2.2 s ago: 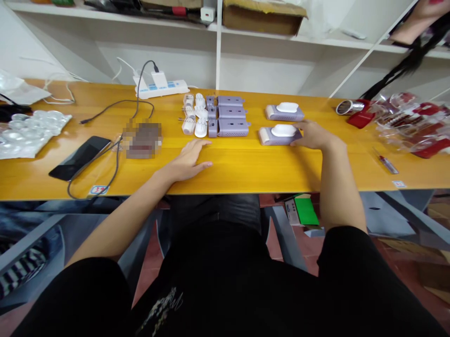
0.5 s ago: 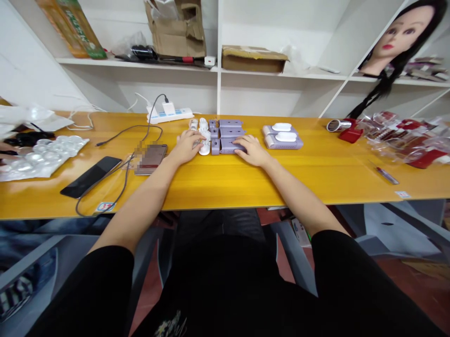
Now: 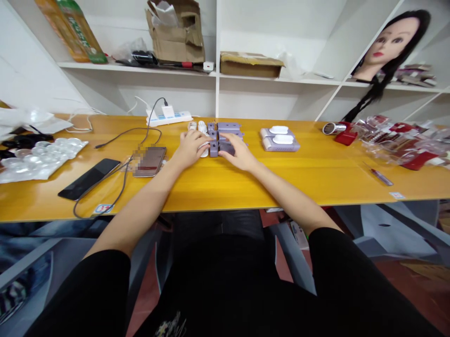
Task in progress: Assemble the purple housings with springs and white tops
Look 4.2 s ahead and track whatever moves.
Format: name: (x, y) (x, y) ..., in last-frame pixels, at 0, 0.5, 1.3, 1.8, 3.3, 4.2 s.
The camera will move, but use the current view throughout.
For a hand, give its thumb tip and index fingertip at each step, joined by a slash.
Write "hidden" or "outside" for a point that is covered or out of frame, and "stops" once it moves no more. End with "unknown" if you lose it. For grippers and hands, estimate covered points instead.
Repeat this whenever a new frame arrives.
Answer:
purple slotted housing: (228, 146) (228, 147) (232, 147) (235, 150) (235, 164) (230, 159)
small white insert: hidden hidden (190, 144) (188, 149) (212, 164) (218, 160)
left hand: (209, 145)/(214, 142) (216, 151)/(205, 132) (196, 146)/(194, 138) (193, 157)/(189, 141) (217, 166)/(212, 167) (220, 162)/(219, 159)
right hand: (218, 151)/(216, 135) (228, 144)/(226, 139) (210, 143)/(207, 135) (232, 158)/(230, 147) (233, 176)/(225, 157) (225, 174)/(225, 151)

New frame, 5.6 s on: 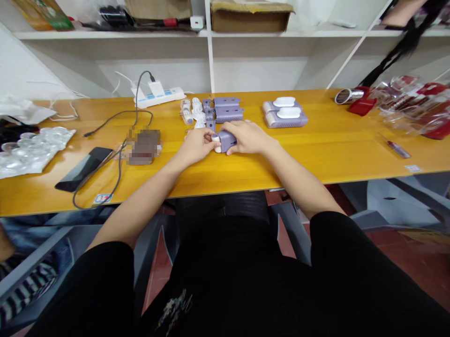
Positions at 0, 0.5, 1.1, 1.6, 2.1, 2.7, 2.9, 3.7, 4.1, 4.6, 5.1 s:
purple slotted housing: (228, 141) (228, 142) (231, 143) (234, 146) (228, 150) (226, 150) (226, 151) (222, 153) stops
small white insert: (217, 143) (218, 144) (218, 144) (220, 146) (212, 149) (210, 150) (210, 149) hidden hidden hidden hidden
translucent pink cap: hidden hidden hidden (190, 145) (206, 148) (207, 150) (207, 149) (203, 154) stops
metal coil spring: hidden hidden hidden hidden hidden hidden hidden hidden hidden (186, 127) (197, 124)
left hand: (219, 145)/(217, 141) (222, 147)/(217, 143) (221, 146)/(221, 137) (195, 149)/(192, 131) (212, 163)/(212, 143) (216, 166)/(215, 143) (218, 166)/(218, 139) (209, 153)/(206, 143) (192, 134)/(192, 126) (189, 130)/(192, 126) (208, 126)/(205, 112)
right hand: (219, 152)/(219, 133) (218, 153)/(219, 134) (223, 154)/(219, 136) (225, 153)/(223, 140) (218, 158)/(214, 142) (216, 157)/(217, 143) (215, 158)/(216, 142) (226, 116)/(228, 126) (226, 127)/(228, 127) (224, 126)/(226, 122) (223, 125)/(220, 122)

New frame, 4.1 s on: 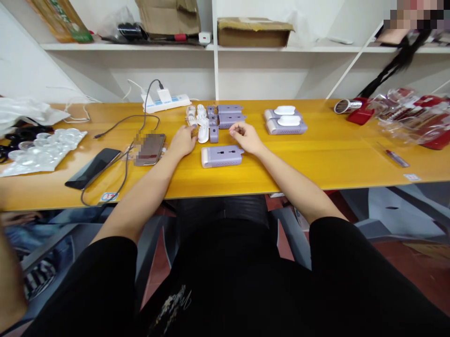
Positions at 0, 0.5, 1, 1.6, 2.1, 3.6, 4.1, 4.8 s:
metal coil spring: hidden (190, 131) (201, 129) (209, 135) (211, 136) (237, 128) (235, 131) (231, 132)
left hand: (195, 139)/(196, 131) (193, 135)/(196, 131) (211, 132)/(209, 118) (212, 139)/(215, 134) (211, 142)/(217, 138) (216, 138)/(212, 123) (217, 143)/(213, 126) (216, 144)/(213, 128)
right hand: (228, 132)/(230, 133) (226, 131)/(229, 128) (226, 131)/(223, 127) (219, 133)/(225, 133) (221, 139)/(225, 137) (220, 131)/(225, 127) (220, 137)/(219, 130) (219, 135)/(217, 131)

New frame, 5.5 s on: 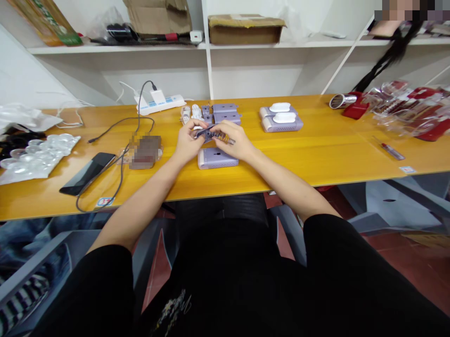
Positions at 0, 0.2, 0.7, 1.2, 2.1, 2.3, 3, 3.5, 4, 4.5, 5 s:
purple slotted housing: (220, 158) (220, 158) (220, 158) (220, 158) (220, 158) (220, 158) (221, 157) (215, 156) (200, 140) (203, 141) (207, 142)
metal coil spring: (222, 137) (222, 137) (215, 139) (218, 134) (220, 128) (217, 113) (222, 122) (226, 128) (226, 128) (226, 128) hidden
purple end cap: (207, 134) (207, 134) (205, 132) (206, 132) (209, 131) (212, 128) (238, 119) (243, 124) (252, 119) (244, 126) (234, 132)
left hand: (211, 135)/(203, 130) (210, 135)/(205, 127) (205, 138)/(203, 129) (208, 138)/(207, 122) (208, 135)/(208, 120) (205, 130)/(208, 123) (216, 162)/(218, 143) (208, 172)/(213, 147) (196, 156)/(197, 135) (200, 157)/(198, 134) (205, 159)/(204, 136)
right hand: (215, 139)/(209, 135) (216, 139)/(209, 134) (213, 141)/(206, 138) (214, 138)/(207, 133) (214, 132)/(211, 124) (215, 134)/(215, 115) (240, 107)/(237, 108) (240, 107)/(238, 113) (251, 101)/(246, 109) (240, 111)/(238, 117) (231, 122)/(229, 124)

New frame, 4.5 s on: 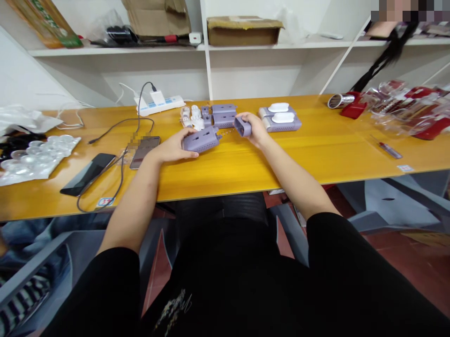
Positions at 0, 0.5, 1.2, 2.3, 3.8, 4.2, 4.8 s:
purple slotted housing: (202, 141) (207, 142) (210, 143) (210, 143) (211, 143) stops
purple end cap: (243, 126) (233, 132) (229, 137) stops
left hand: (199, 157)/(198, 135) (205, 159)/(204, 136) (208, 159)/(207, 135) (206, 158)/(206, 134) (207, 158)/(207, 134) (208, 158)/(210, 135) (211, 160)/(214, 136)
right hand: (238, 111)/(237, 117) (230, 123)/(228, 124) (225, 128)/(223, 128) (220, 129)/(224, 129) (220, 129)/(223, 129) (222, 132)/(224, 130) (218, 131)/(220, 133)

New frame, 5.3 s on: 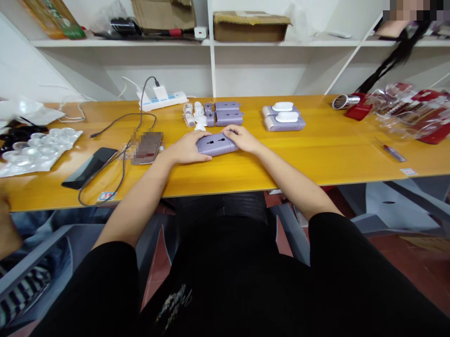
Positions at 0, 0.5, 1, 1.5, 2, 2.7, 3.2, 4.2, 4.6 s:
purple slotted housing: (214, 144) (214, 151) (213, 159) (213, 159) (213, 159) (214, 163) (213, 162) (220, 154) hidden
purple end cap: (233, 141) (233, 151) (234, 158) (234, 158) (234, 158) (235, 161) (234, 161) (239, 154) hidden
white oval brush top: (200, 127) (200, 127) (202, 136) (208, 134) (215, 147) (216, 154) (216, 154) (221, 144) hidden
left hand: (211, 160)/(214, 136) (212, 161)/(211, 145) (205, 138)/(200, 138) (204, 129)/(196, 123) (212, 158)/(216, 137) (205, 169)/(214, 151) (206, 168)/(214, 151) (213, 157)/(214, 136) (210, 149)/(210, 135)
right hand: (220, 132)/(222, 137) (221, 142)/(221, 143) (220, 142)/(223, 145) (218, 140)/(217, 131) (222, 152)/(219, 143) (222, 157)/(217, 147) (221, 158)/(217, 145) (221, 155)/(216, 142) unknown

